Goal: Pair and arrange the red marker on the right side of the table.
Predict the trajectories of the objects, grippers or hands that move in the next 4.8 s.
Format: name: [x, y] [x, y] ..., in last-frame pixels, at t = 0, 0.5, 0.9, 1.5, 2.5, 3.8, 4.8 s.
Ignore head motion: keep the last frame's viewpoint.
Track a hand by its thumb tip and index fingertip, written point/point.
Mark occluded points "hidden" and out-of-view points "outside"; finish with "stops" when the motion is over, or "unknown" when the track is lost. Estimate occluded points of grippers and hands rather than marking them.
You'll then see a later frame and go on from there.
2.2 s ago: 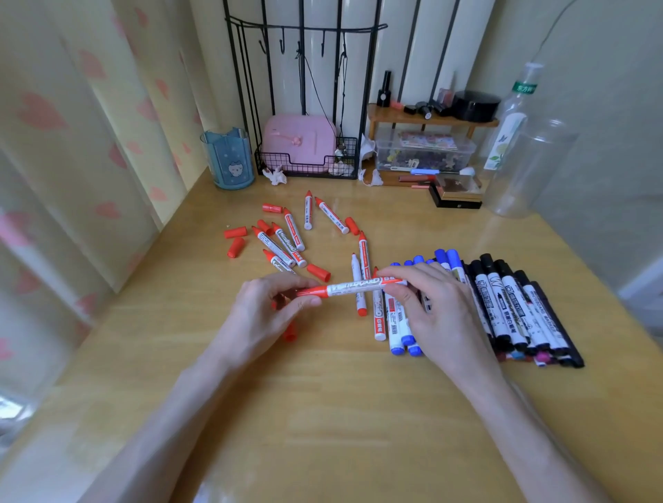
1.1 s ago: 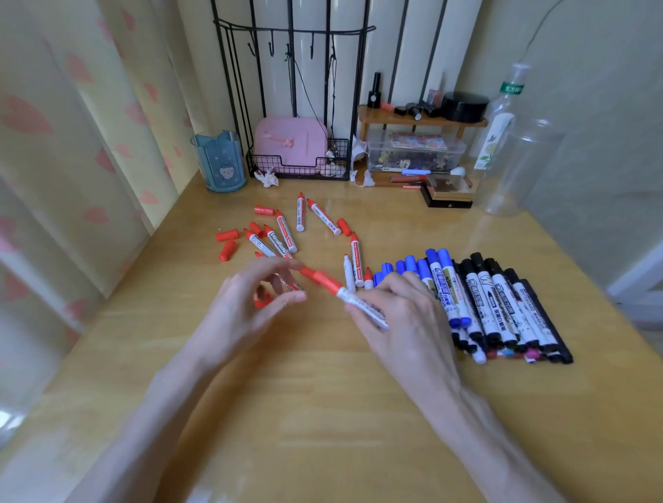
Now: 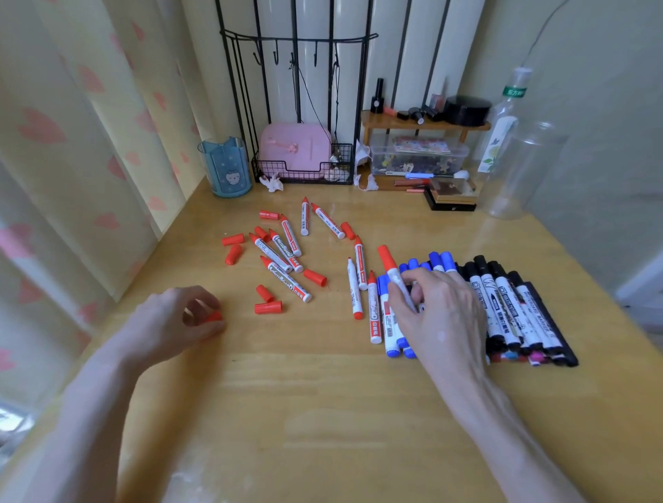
red whiteboard marker: [397, 280] [462, 278] [467, 285] [475, 298] stops
slim white marker with red end: [354, 288] [354, 288] [354, 288] [351, 282] [337, 297] [341, 292] [369, 281]
red marker cap: [386, 257] [460, 260] [461, 263] stops
red marker cap: [212, 316] [353, 278] [356, 284] [274, 283] [299, 299] [286, 300] [297, 304]
left hand: [222, 327]/[217, 315] [355, 284]/[344, 278] [353, 286]/[345, 281] [275, 285]/[282, 278] [302, 305]/[302, 297] [284, 309]/[281, 302] [299, 311]/[305, 300]
right hand: [394, 284]/[402, 295] [460, 271]/[465, 270] [444, 267]/[441, 261] [342, 297]/[367, 300] [363, 298]/[349, 288] [371, 298]/[363, 289] [398, 282]/[390, 278]

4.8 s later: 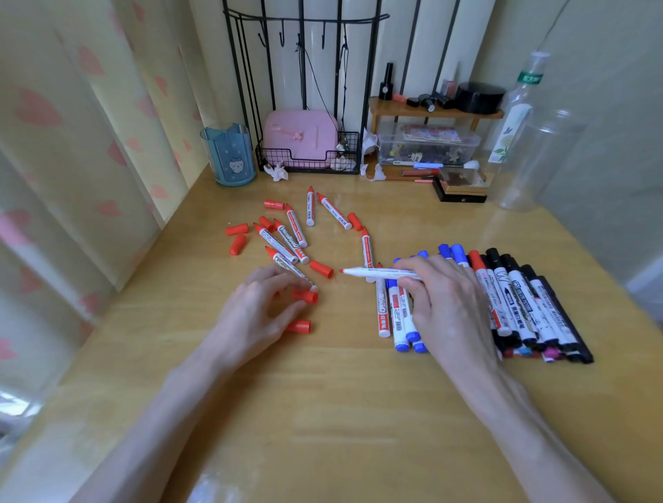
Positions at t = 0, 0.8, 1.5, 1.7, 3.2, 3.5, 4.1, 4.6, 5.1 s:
slim white marker with red end: [379, 273] [360, 282] [349, 295] [337, 294] [402, 280] [381, 293] [361, 296] stops
red whiteboard marker: [382, 304] [382, 304] [382, 304] [382, 304] [349, 290] [350, 291] [351, 292] [366, 282] [370, 274]
red marker cap: [306, 296] [284, 314] [284, 314] [284, 314] hidden hidden hidden hidden [284, 313]
slim red marker cap: hidden [306, 287] [315, 294] [299, 277] [406, 257] [399, 260] [365, 265] stops
left hand: [306, 303]/[312, 291] [304, 295]/[303, 288] [312, 292]/[316, 294] [298, 279]/[309, 275] [361, 314]/[347, 305] [358, 310]/[351, 308] [352, 309]/[362, 297] [361, 317]/[347, 299] [293, 335]/[291, 305]
right hand: [410, 275]/[400, 270] [390, 285]/[379, 275] [394, 305]/[371, 285] [353, 306]/[351, 299] [394, 292]/[403, 289] [388, 294]/[395, 286] [385, 298]/[387, 287] [358, 285]/[365, 285] [365, 281]/[365, 280]

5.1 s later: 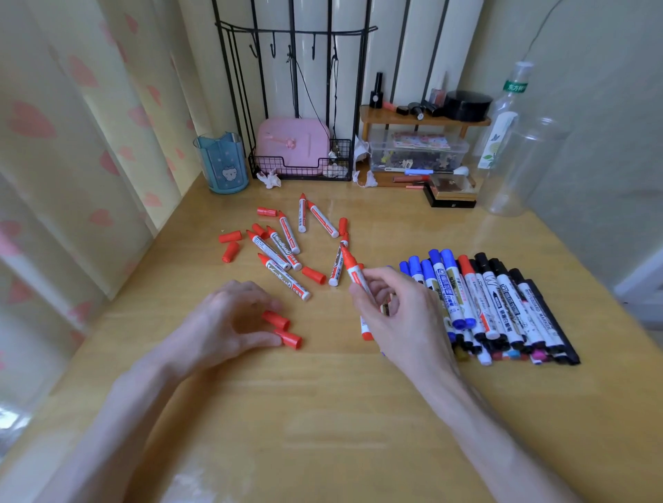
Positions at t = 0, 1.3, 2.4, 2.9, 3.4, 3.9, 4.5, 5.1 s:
red whiteboard marker: [358, 280] [338, 304] [372, 286] [359, 311] [353, 315] [345, 320] stops
red whiteboard marker: [284, 276] [284, 276] [284, 276] [284, 276] [268, 273] [305, 264] [326, 289] [316, 294]
red marker cap: [276, 319] [305, 307] [366, 263] [355, 279] hidden hidden hidden [349, 277]
red marker cap: [288, 339] hidden [274, 297] [279, 294] [245, 277] [265, 273] [293, 294] [293, 295]
left hand: [285, 341]/[283, 312] [309, 312]/[311, 304] [300, 295]/[305, 281] [281, 302]/[282, 288] [250, 278]/[242, 271] [272, 278]/[265, 282] [295, 300]/[296, 292] [294, 296]/[298, 293]
right hand: [355, 286]/[356, 286] [341, 308]/[334, 292] [365, 283]/[380, 289] [353, 290]/[360, 287] [275, 285]/[291, 269] [333, 269]/[337, 268] [359, 289]/[341, 280] [357, 296]/[331, 280]

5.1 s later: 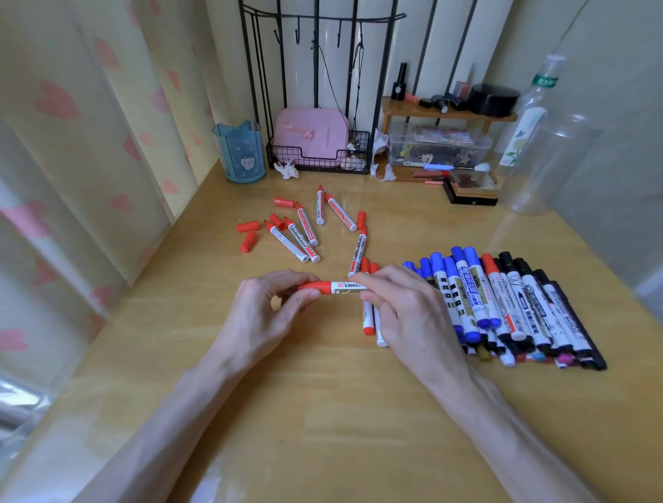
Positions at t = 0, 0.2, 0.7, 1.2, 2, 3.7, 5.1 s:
red whiteboard marker: [348, 287] [349, 290] [389, 276] [394, 296] [396, 310] stops
red whiteboard marker: [358, 254] [358, 254] [358, 254] [358, 254] [357, 254] [369, 281] [357, 286]
red marker cap: [315, 287] [317, 291] [362, 252] [386, 274] hidden hidden hidden
red marker cap: [330, 269] [330, 269] [330, 269] [262, 294] [292, 275] [312, 283] [314, 284]
left hand: [316, 288]/[319, 286] [320, 290]/[322, 289] [310, 286]/[310, 262] [283, 295]/[288, 271] [301, 279]/[292, 264] [316, 292]/[316, 282] [322, 288]/[324, 283]
right hand: [380, 291]/[354, 273] [389, 293]/[356, 275] [393, 283]/[398, 277] [389, 301]/[397, 299] [344, 245]/[367, 248] [382, 283]/[374, 271] [365, 289]/[360, 280]

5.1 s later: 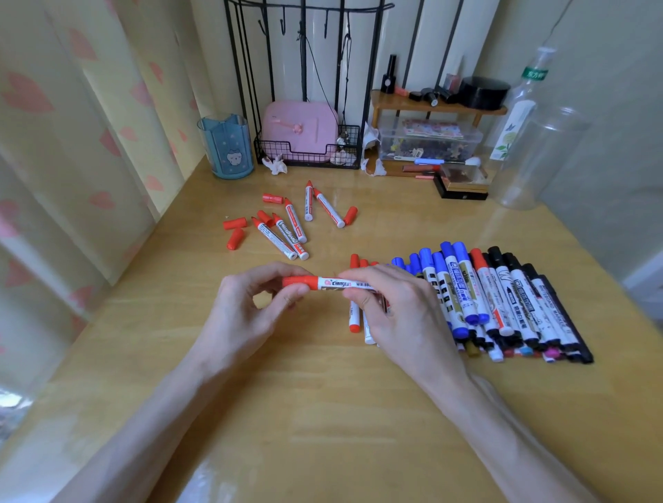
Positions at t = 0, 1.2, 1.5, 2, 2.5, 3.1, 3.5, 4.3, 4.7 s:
slim white marker with red end: [354, 298] [354, 298] [339, 293] [348, 293] [341, 293] stops
red whiteboard marker: [342, 283] [379, 303] stops
slim red marker cap: [354, 261] [354, 261] [338, 261] [347, 261] [340, 260] stops
red marker cap: [299, 282] [380, 270] stops
left hand: [308, 285]/[310, 281] [328, 288]/[340, 278] [329, 296]/[340, 281] [335, 302]/[346, 283] [330, 299]/[343, 280] [336, 295]/[343, 278] [316, 278]/[324, 269] [261, 242]/[280, 223] [285, 251]/[273, 254]
right hand: [352, 286]/[346, 277] [367, 284]/[387, 279] [369, 285]/[385, 279] [374, 282]/[387, 278] [368, 287]/[384, 279] [350, 293]/[369, 265] [347, 290]/[369, 268] [356, 280]/[370, 268] [359, 278]/[371, 268]

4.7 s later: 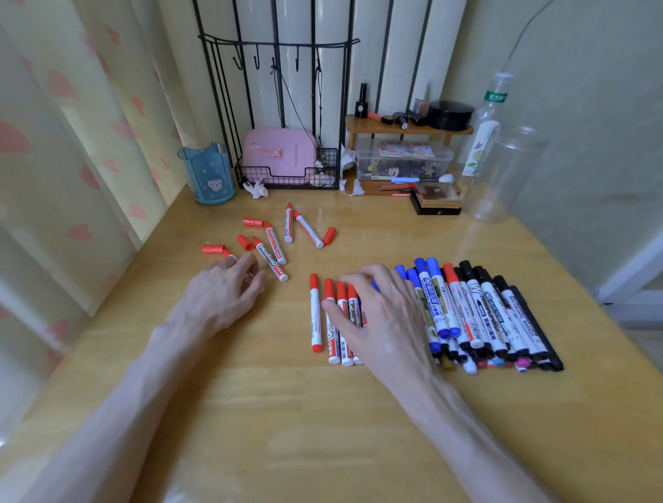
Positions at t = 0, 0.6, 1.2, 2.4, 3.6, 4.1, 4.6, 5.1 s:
red whiteboard marker: [243, 270] [299, 282] [341, 265] [321, 295] [364, 310] [360, 322] [356, 328] [356, 328]
red marker cap: hidden [276, 289] [295, 294] [285, 300] [363, 284] [357, 289] [353, 293] hidden
left hand: [264, 274]/[253, 277] [298, 284]/[289, 298] [299, 298]/[310, 269] [286, 304]/[291, 294] [308, 325]/[315, 302] [304, 323]/[315, 307] [299, 319]/[309, 304] [293, 306]/[301, 296]
right hand: [333, 299]/[345, 288] [318, 301]/[323, 294] [338, 283]/[342, 286] [352, 300]/[335, 281] [360, 314]/[380, 325] [352, 299]/[368, 300] [329, 305]/[345, 289] [317, 272]/[333, 242]

